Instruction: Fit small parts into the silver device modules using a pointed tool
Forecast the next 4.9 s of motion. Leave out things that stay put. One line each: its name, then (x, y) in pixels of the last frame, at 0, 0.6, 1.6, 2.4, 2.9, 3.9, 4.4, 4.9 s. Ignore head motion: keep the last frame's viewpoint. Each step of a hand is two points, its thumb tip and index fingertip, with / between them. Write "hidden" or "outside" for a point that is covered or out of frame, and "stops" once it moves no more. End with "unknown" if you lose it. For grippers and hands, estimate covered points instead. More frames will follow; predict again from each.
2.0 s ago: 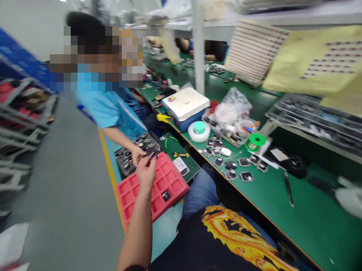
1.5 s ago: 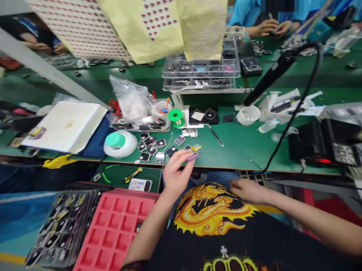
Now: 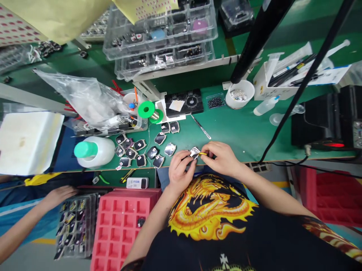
black pointed tweezers: (201, 126) (201, 126) (201, 126) (201, 126) (202, 129) (238, 139) (240, 149) (216, 160)
left hand: (194, 161)/(195, 160) (196, 159)/(194, 152) (197, 159)/(196, 152) (201, 156)/(200, 148) (197, 159)/(204, 149) (197, 158)/(199, 149) stops
right hand: (203, 155)/(204, 155) (202, 155)/(200, 153) (203, 152)/(199, 151) (205, 153)/(199, 151) (206, 142)/(207, 142) (230, 138)/(228, 139) (231, 149)/(227, 146) (207, 160)/(201, 159)

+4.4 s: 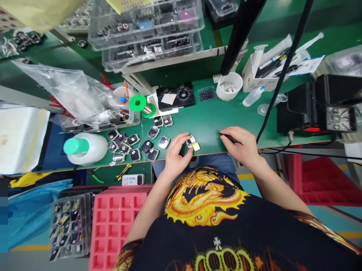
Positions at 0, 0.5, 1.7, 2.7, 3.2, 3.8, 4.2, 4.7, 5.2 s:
black pointed tweezers: (230, 138) (207, 149) (205, 149) (204, 148) (203, 141) (207, 137) (204, 141) (203, 142) (203, 137)
left hand: (191, 148)/(192, 138) (190, 149)/(191, 139) (193, 156)/(195, 148) stops
right hand: (221, 138)/(218, 136) (199, 149)/(194, 148) (198, 150)/(193, 149) (198, 149)/(191, 149) (195, 140)/(191, 142) (198, 139)/(195, 139) (197, 143)/(193, 143) (197, 142)/(192, 144) (200, 138)/(193, 138)

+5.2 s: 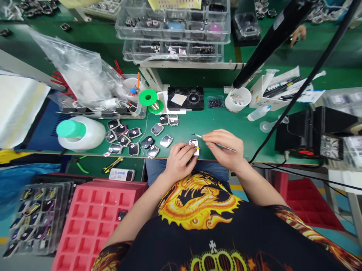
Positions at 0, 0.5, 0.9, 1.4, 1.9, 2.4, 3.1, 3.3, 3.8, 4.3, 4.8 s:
black pointed tweezers: (215, 143) (234, 98) (222, 94) (218, 89) (220, 91) (221, 91) (218, 95) (218, 93) (217, 99) (214, 126) (212, 148)
left hand: (195, 158)/(199, 150) (197, 158)/(200, 152) (202, 106)/(203, 107) (206, 73)/(212, 71) (206, 70)/(212, 70) (209, 72)/(212, 70) (210, 71)/(211, 70) (210, 68)/(210, 70) (211, 62)/(209, 70) (187, 143)/(185, 139) (194, 160)/(195, 148)
right hand: (207, 143)/(202, 143) (229, 100)/(222, 92) (221, 97)/(213, 91) (216, 93)/(209, 86) (218, 90)/(210, 84) (218, 89)/(210, 84) (217, 91)/(210, 85) (216, 91)/(208, 85) (214, 97)/(207, 92) (207, 125)/(202, 124) (203, 147)/(199, 145)

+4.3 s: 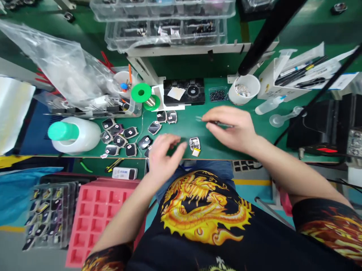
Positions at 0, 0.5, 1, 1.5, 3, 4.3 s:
black pointed tweezers: (217, 123) (214, 148) (214, 150) (215, 150) (218, 147) (217, 151)
left hand: (186, 143)/(184, 139) (195, 160)/(196, 148) (195, 159)/(197, 146) (187, 153)/(192, 144) (193, 153)/(194, 137) (196, 152)/(192, 138)
right hand: (208, 123)/(202, 122) (205, 146)/(199, 144) (204, 148)/(199, 146) (204, 148)/(199, 146) (207, 147)/(204, 146) (208, 150)/(204, 148)

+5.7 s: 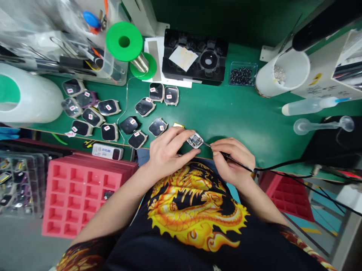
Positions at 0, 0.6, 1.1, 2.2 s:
black pointed tweezers: (228, 157) (229, 156) (229, 157) (232, 150)
right hand: (214, 153)/(211, 151) (215, 150)/(212, 150) (214, 152)/(212, 149) (219, 147)/(217, 145)

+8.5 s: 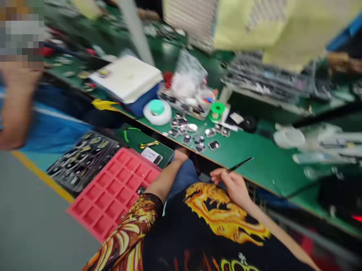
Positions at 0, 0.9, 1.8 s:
black pointed tweezers: (238, 166) (273, 154) (281, 160)
left hand: (192, 154)/(188, 151) (193, 158)/(189, 156) (197, 165)/(195, 162)
right hand: (223, 175)/(215, 179) (265, 158)/(253, 163) (271, 164)/(260, 168)

